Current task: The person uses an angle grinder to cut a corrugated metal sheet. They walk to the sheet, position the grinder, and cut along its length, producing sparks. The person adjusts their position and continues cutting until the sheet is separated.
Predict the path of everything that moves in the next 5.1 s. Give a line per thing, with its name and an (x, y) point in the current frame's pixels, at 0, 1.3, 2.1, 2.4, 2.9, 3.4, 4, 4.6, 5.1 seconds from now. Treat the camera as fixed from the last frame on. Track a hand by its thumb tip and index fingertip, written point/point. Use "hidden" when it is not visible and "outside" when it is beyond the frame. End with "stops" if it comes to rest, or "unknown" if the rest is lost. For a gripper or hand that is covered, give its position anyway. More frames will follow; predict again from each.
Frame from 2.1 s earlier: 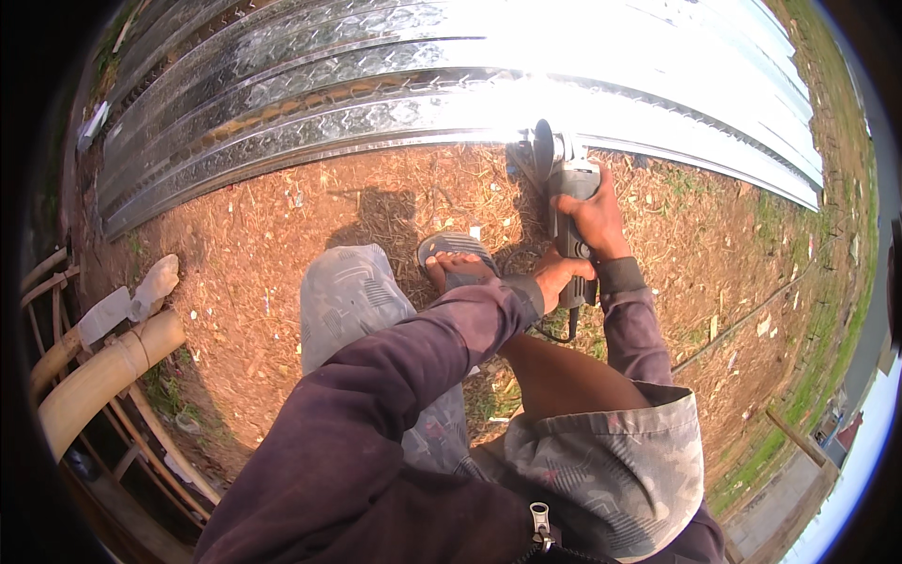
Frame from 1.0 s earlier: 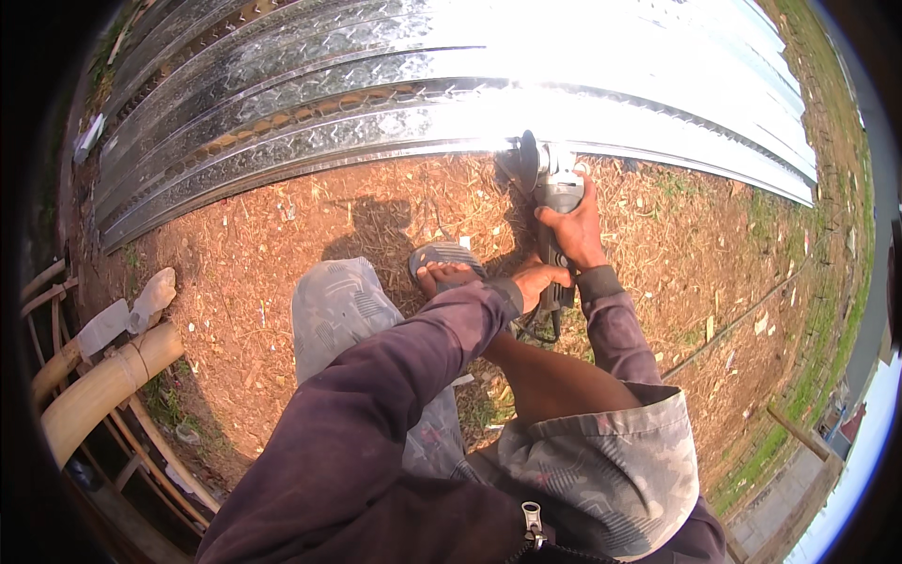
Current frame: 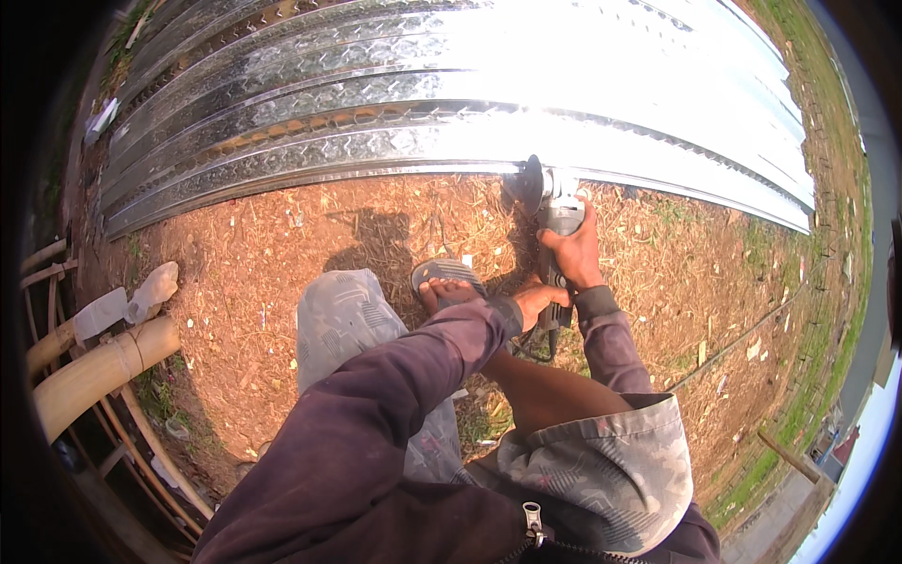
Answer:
grey corded angle grinder: (555, 237) (558, 233) (554, 234) (553, 233) (560, 219) (557, 218) (560, 202) (561, 198) (563, 195)
left hand: (565, 301)/(567, 281) (568, 298)/(569, 299) (564, 297)/(569, 295) (565, 296)/(568, 292) (570, 286)/(573, 274) (569, 285)/(572, 275) (577, 267)/(580, 263) (583, 259)/(584, 255) (584, 257)/(585, 255)
right hand: (544, 232)/(574, 200) (544, 232)/(576, 197) (545, 230)/(573, 198) (541, 230)/(571, 198) (548, 217)/(576, 184) (546, 215)/(575, 181) (548, 198)/(576, 166) (549, 193)/(582, 161) (552, 191)/(582, 161)

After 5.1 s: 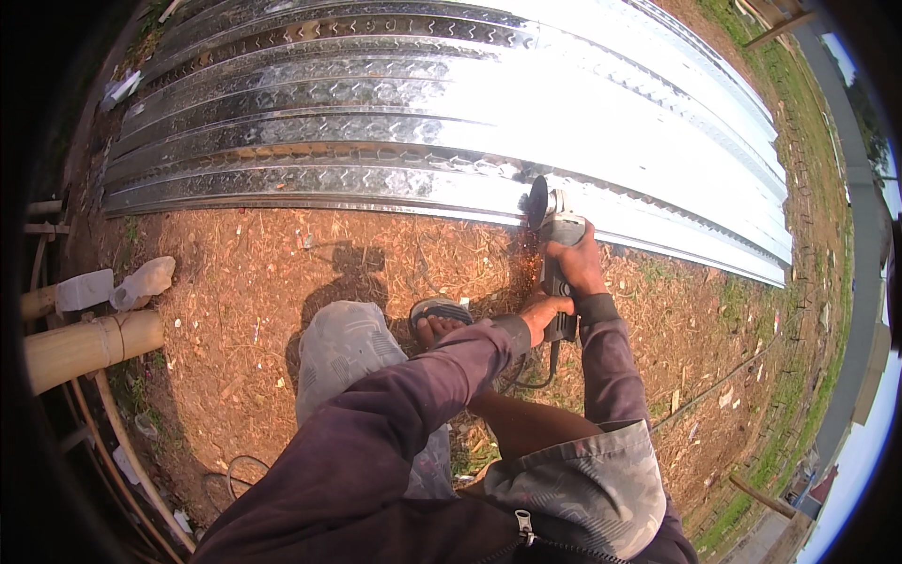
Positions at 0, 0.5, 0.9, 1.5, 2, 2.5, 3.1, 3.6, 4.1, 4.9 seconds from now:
left hand: (572, 308)/(573, 305) (573, 304)/(573, 301) (574, 309)/(573, 291) (579, 298)/(577, 277) (579, 296)/(575, 283) (579, 294)/(576, 285) (577, 290)/(578, 289) stops

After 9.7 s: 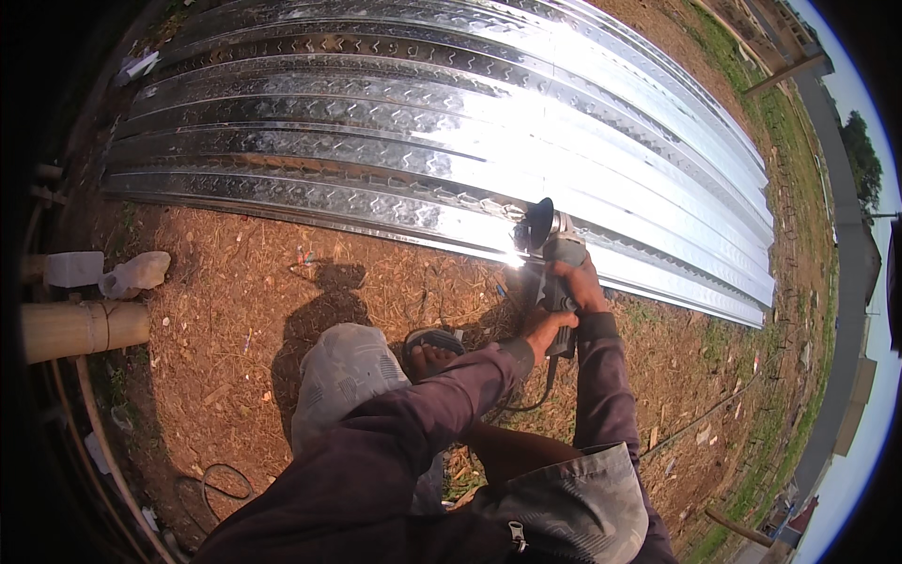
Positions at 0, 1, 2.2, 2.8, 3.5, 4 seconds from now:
grey corded angle grinder: (560, 268) (561, 268) (599, 219) (578, 227) (577, 241) (576, 241)
left hand: (572, 319)/(571, 316) (575, 318)/(574, 315) (612, 279)/(602, 252) (595, 278)/(592, 266) (593, 294)/(592, 284) (594, 294)/(592, 284)
right hand: (551, 267)/(560, 248) (555, 265)/(564, 248) (592, 206)/(612, 188) (569, 217)/(592, 195) (566, 231)/(584, 210) (565, 234)/(583, 214)

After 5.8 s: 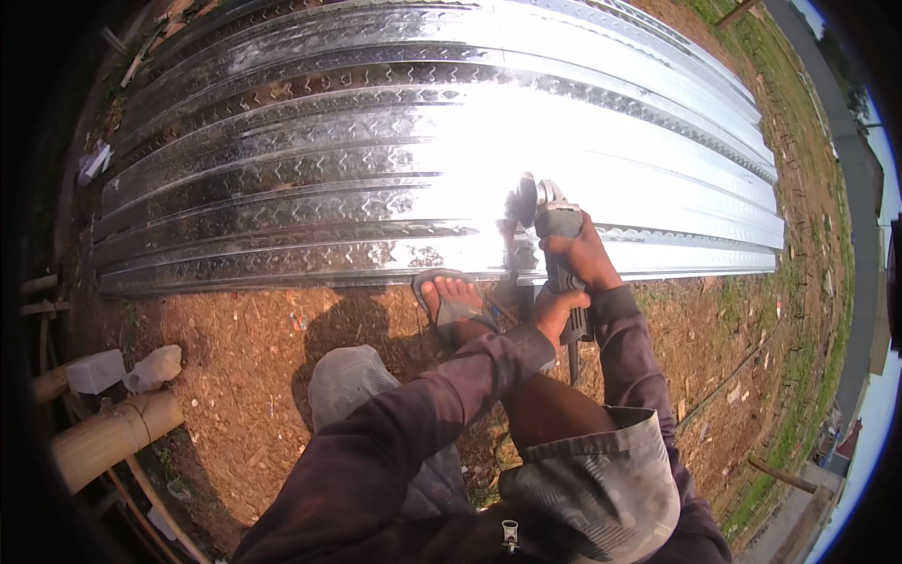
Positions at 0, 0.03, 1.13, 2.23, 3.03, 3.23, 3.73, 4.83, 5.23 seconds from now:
grey corded angle grinder: (560, 247) (559, 244) (549, 234) (552, 231) (554, 229) (551, 228) (552, 225) (552, 217) (552, 215)
left hand: (584, 299)/(582, 287) (585, 298)/(582, 286) (571, 280)/(573, 274) (576, 278)/(579, 273) (576, 276)/(576, 268) (571, 277)/(572, 270) (572, 272)/(572, 267) (576, 265)/(577, 262) (576, 265)/(575, 258)

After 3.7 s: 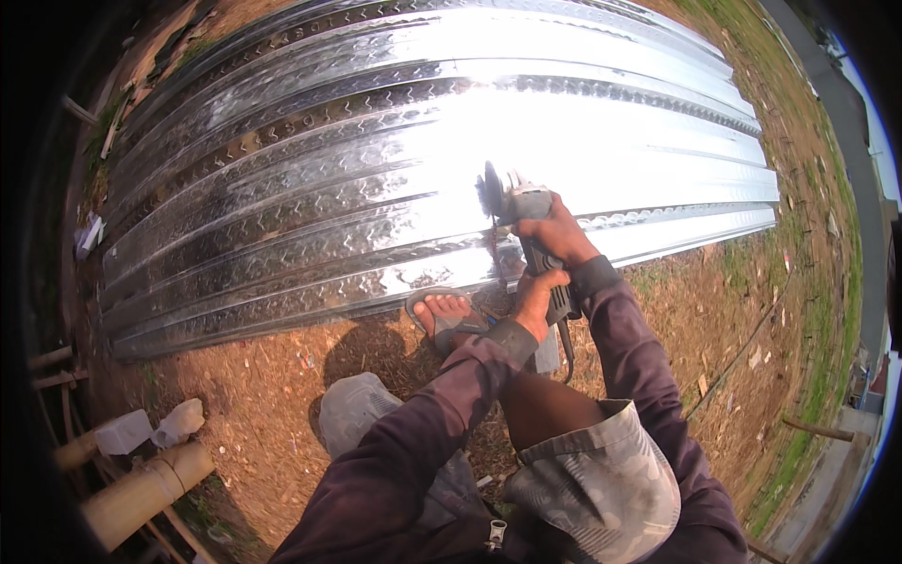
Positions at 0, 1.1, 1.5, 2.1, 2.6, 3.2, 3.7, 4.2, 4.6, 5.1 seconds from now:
grey corded angle grinder: (534, 233) (534, 224) (535, 222) (532, 217) (532, 213) (533, 208) (532, 203) (534, 192) (557, 183) (524, 172)
left hand: (564, 275)/(563, 271) (566, 268)/(567, 264) (566, 267)/(565, 260) (563, 262)/(561, 255) (563, 255)/(563, 251) (562, 249)/(561, 247) (559, 243)/(559, 240) (561, 234)/(560, 230) (587, 238)/(582, 228) (559, 210)/(559, 208)
right hand: (514, 229)/(515, 207) (520, 220)/(537, 191) (519, 217)/(535, 189) (515, 213)/(534, 184) (518, 207)/(523, 182) (520, 201)/(528, 179) (522, 196)/(519, 185) (520, 186)/(527, 165) (540, 173)/(559, 150) (509, 166)/(524, 148)

